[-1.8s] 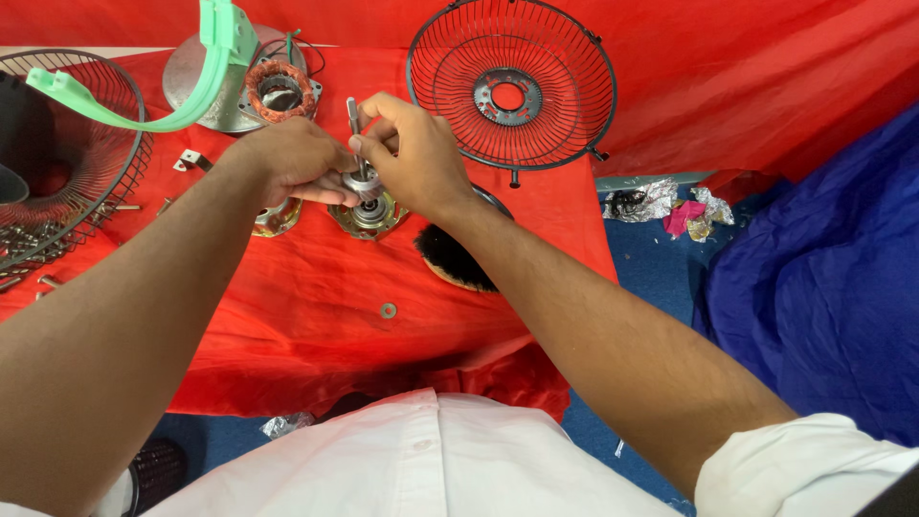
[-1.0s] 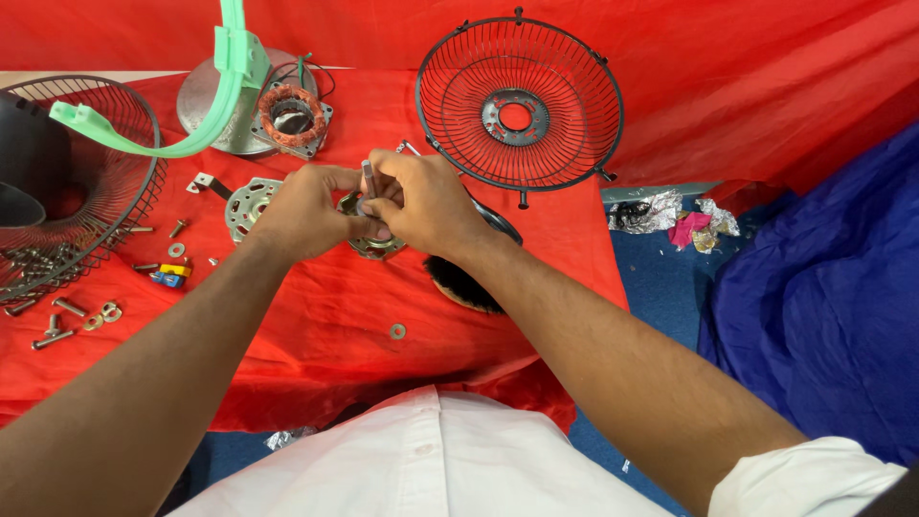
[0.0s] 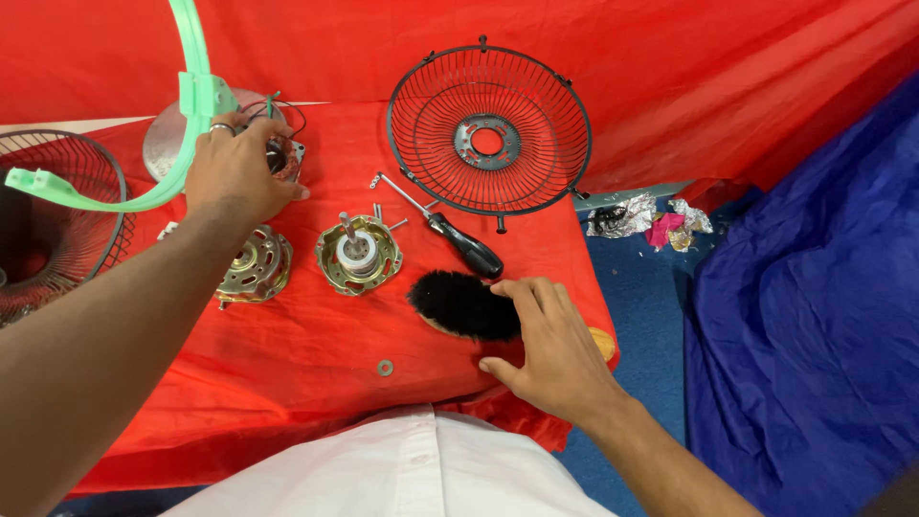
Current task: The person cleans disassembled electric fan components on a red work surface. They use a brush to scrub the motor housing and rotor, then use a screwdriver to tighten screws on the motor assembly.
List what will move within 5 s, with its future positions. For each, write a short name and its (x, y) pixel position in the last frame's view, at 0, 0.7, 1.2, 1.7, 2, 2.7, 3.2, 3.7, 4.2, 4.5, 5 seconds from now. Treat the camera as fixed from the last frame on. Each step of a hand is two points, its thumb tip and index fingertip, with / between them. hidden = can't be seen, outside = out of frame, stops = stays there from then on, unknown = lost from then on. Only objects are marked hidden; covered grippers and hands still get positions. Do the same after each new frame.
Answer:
copper-wound stator: (276, 155) (210, 115) (233, 45) (283, 70) (277, 59) (263, 35) (254, 18) (267, 30) outside (217, 5) (293, 40)
wooden brush with black bristles: (481, 312) (506, 297) (433, 115) (341, 43) (275, 54) (299, 53) (350, 51) (358, 36) (290, 91) (275, 31) (389, 18)
left hand: (301, 201)/(282, 136) (167, 77)/(196, 66) outside outside outside outside outside outside outside outside outside
right hand: (487, 363)/(496, 286) (531, 317)/(500, 299) (452, 188)/(445, 87) (330, 57)/outside (317, 115)/(339, 12) (312, 118)/(347, 16) (384, 92)/(381, 59) (374, 74)/(385, 24) (311, 163)/(339, 77) (305, 102)/outside (323, 58)/outside

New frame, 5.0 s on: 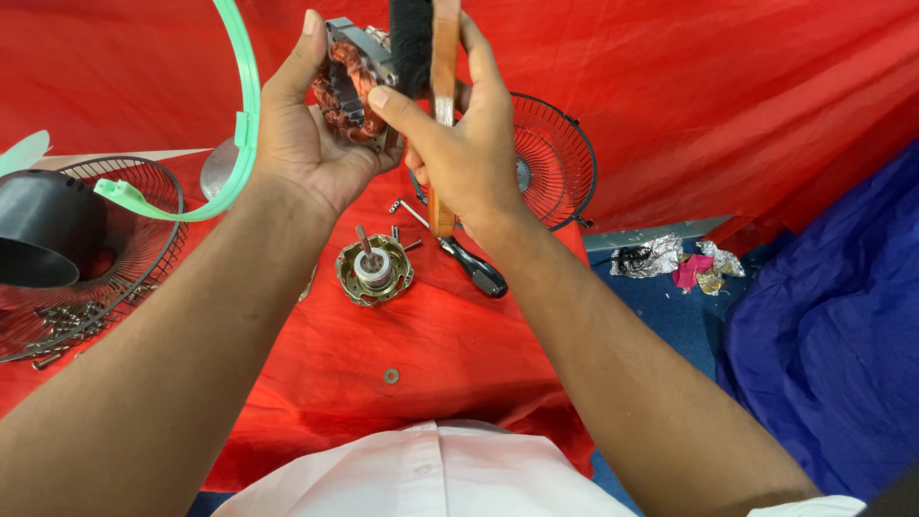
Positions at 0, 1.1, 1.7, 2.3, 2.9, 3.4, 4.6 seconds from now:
copper-wound stator: (355, 86) hidden hidden (360, 85) (271, 54) (297, 118) (356, 140)
wooden brush with black bristles: (435, 69) (330, 117) (368, 69) (398, 56) (414, 159) (462, 290) (462, 314)
left hand: (301, 19)/(362, 43) outside/(278, 20) outside/(348, 54) (323, 10)/(330, 33) (167, 4)/(253, 26) (238, 69)/(293, 70) (393, 193)/(309, 97)
right hand: (377, 101)/(441, 15) (350, 173)/(382, 117) (379, 77)/(418, 22) (395, 54)/(396, 37) (433, 224)/(452, 137) (495, 336)/(503, 278) (358, 99)/(337, 123)

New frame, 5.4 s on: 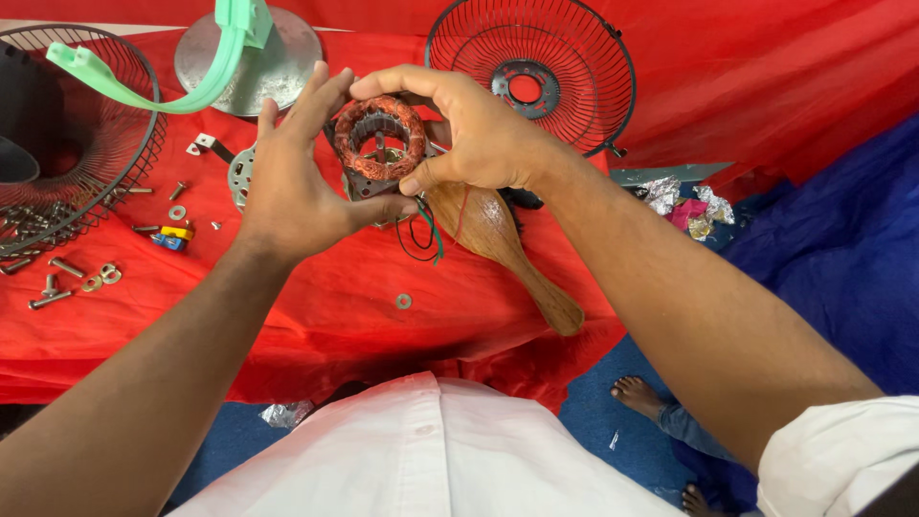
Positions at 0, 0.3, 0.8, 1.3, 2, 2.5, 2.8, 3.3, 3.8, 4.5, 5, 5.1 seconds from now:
copper-wound stator: (379, 141) (377, 163) (379, 181) (377, 171) (366, 152) (387, 145) stops
wooden brush with black bristles: (491, 234) (491, 234) (491, 234) (491, 234) (491, 234) (491, 234) (491, 234) (537, 27) outside outside outside outside
perforated metal motor cover: (244, 178) (244, 178) (244, 178) (244, 178) (244, 178) (244, 178) (307, 141) outside outside outside outside outside
left hand: (405, 215)/(343, 72) (402, 216)/(353, 109) (402, 233)/(372, 139) (388, 219)/(371, 130) (377, 206)/(355, 115) (318, 221)/(289, 121) (306, 210)/(294, 138) outside outside outside outside outside
right hand: (407, 196)/(354, 94) (402, 211)/(359, 123) (408, 222)/(367, 145) (397, 216)/(371, 142) (368, 206)/(371, 108) (498, 246)/(532, 167) (521, 291)/(544, 238) (552, 155)/(549, 124) (424, 54)/outside (409, 64)/(367, 36) (439, 45)/outside (415, 65)/(404, 9)

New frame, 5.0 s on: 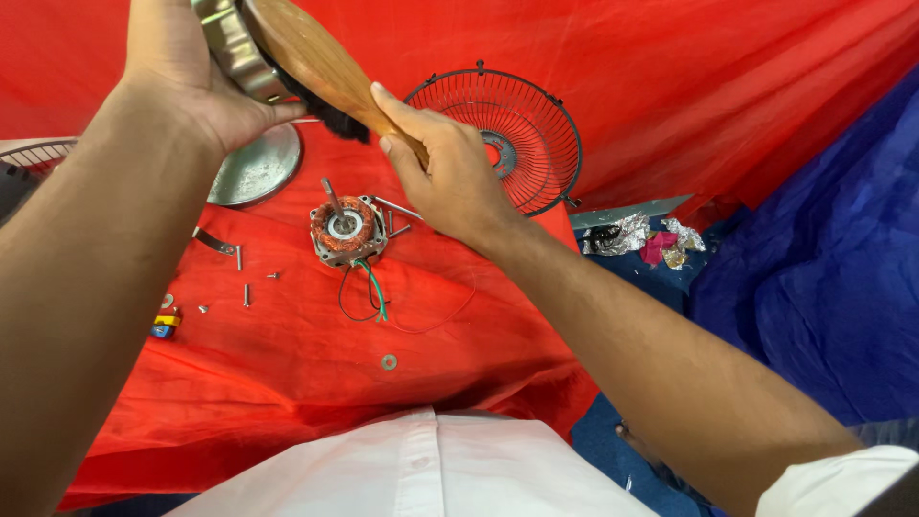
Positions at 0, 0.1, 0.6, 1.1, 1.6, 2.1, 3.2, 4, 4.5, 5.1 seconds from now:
copper-wound stator: (346, 231) (346, 231) (346, 231) (346, 231) (346, 231) (346, 231) (346, 231) (342, 256) (345, 257) (352, 253)
wooden brush with black bristles: (323, 72) (303, 88) (345, 50) (317, 33) (453, 253) (420, 291) stops
perforated metal motor cover: (241, 47) (243, 46) (253, 21) (286, 51) (251, 76) (307, 158) (338, 221) stops
left hand: outside outside outside outside (211, 38)/(223, 40) (275, 130)/(275, 109) (322, 205)/(324, 190) (325, 213)/(329, 199) (321, 219)/(310, 187) (372, 274)/(334, 194)
right hand: (381, 137)/(371, 80) (363, 157)/(349, 113) (396, 139)/(397, 69) (355, 100)/(363, 21) (503, 296)/(502, 252) (391, 245)/(408, 141) (352, 261)/(350, 192) (355, 265)/(351, 207) (348, 269)/(349, 169) (383, 302)/(391, 208)

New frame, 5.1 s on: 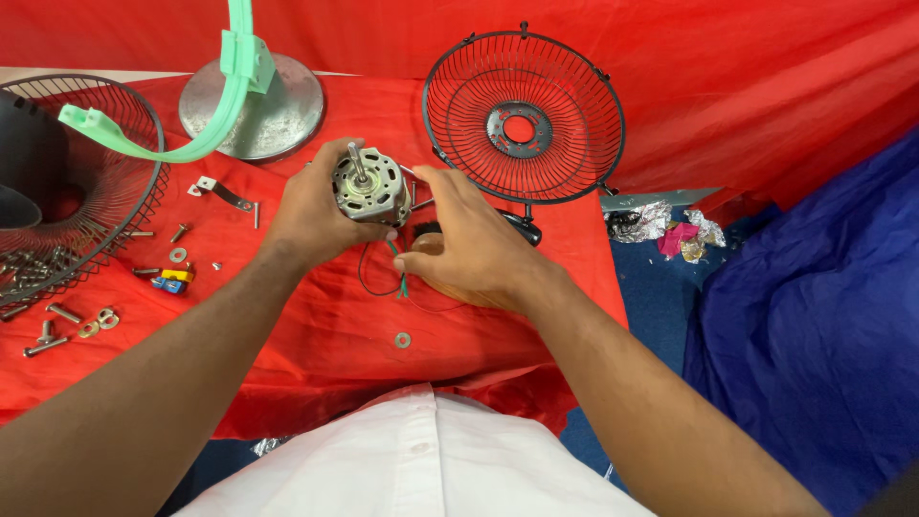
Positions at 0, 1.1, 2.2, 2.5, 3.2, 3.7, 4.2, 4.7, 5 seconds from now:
metal rotor with shaft: (360, 172) (327, 170) stops
copper-wound stator: (376, 214) (353, 211) stops
perforated metal motor cover: (368, 184) (334, 182) stops
brass-coloured motor housing cup: (388, 218) (360, 217) (360, 225) stops
long thin screw: hidden (408, 197) (370, 271) (358, 295) (360, 297) (359, 303) (335, 242) hidden hidden
left hand: (392, 239)/(360, 145) (352, 213)/(343, 144) (316, 213)/(325, 206) (327, 237)/(322, 219) (349, 302)/(346, 293) (346, 310)/(339, 303) (334, 255)/(333, 243) (321, 220)/(323, 206) (318, 212)/(327, 209)
right hand: (405, 272)/(424, 170) (419, 200)/(413, 200) (348, 197)/(336, 191) (382, 213)/(378, 204) (373, 301)/(371, 295) (369, 307)/(371, 298) (337, 230)/(335, 213) (326, 195)/(320, 175) (323, 197)/(314, 179)

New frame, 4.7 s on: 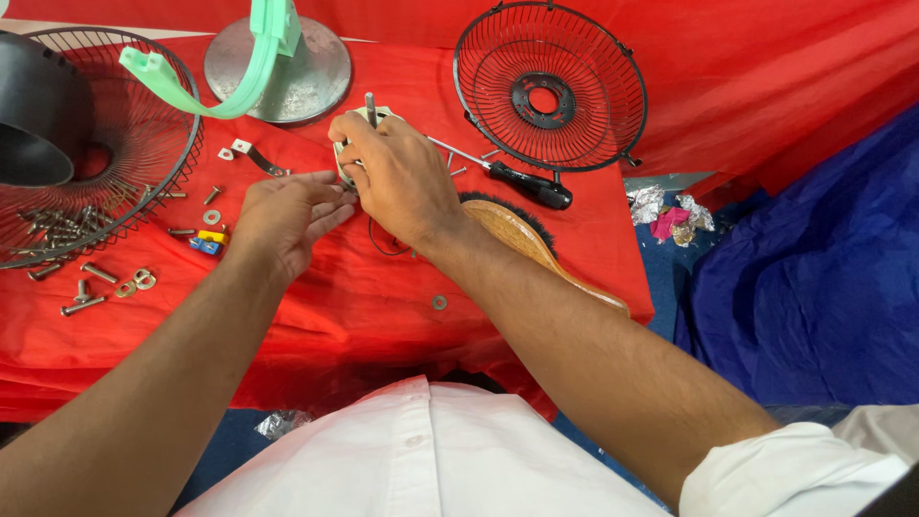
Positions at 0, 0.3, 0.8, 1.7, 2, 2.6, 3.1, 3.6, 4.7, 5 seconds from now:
left hand: (333, 189)/(334, 176) (331, 181)/(338, 179) (334, 177)/(340, 180) (328, 193)/(331, 193) (324, 197)/(323, 194) (344, 190)/(354, 193) (360, 205)/(370, 205) (325, 194)/(331, 192) (340, 204)/(339, 198) (313, 173)/(326, 190)
right hand: (344, 162)/(342, 141) (342, 163)/(334, 145) (347, 173)/(327, 144) (443, 168)/(443, 156) (443, 174)/(452, 159) (404, 177)/(407, 166) (375, 213)/(369, 181) (501, 175)/(515, 160) (533, 218)/(568, 193) (535, 219)/(555, 193)

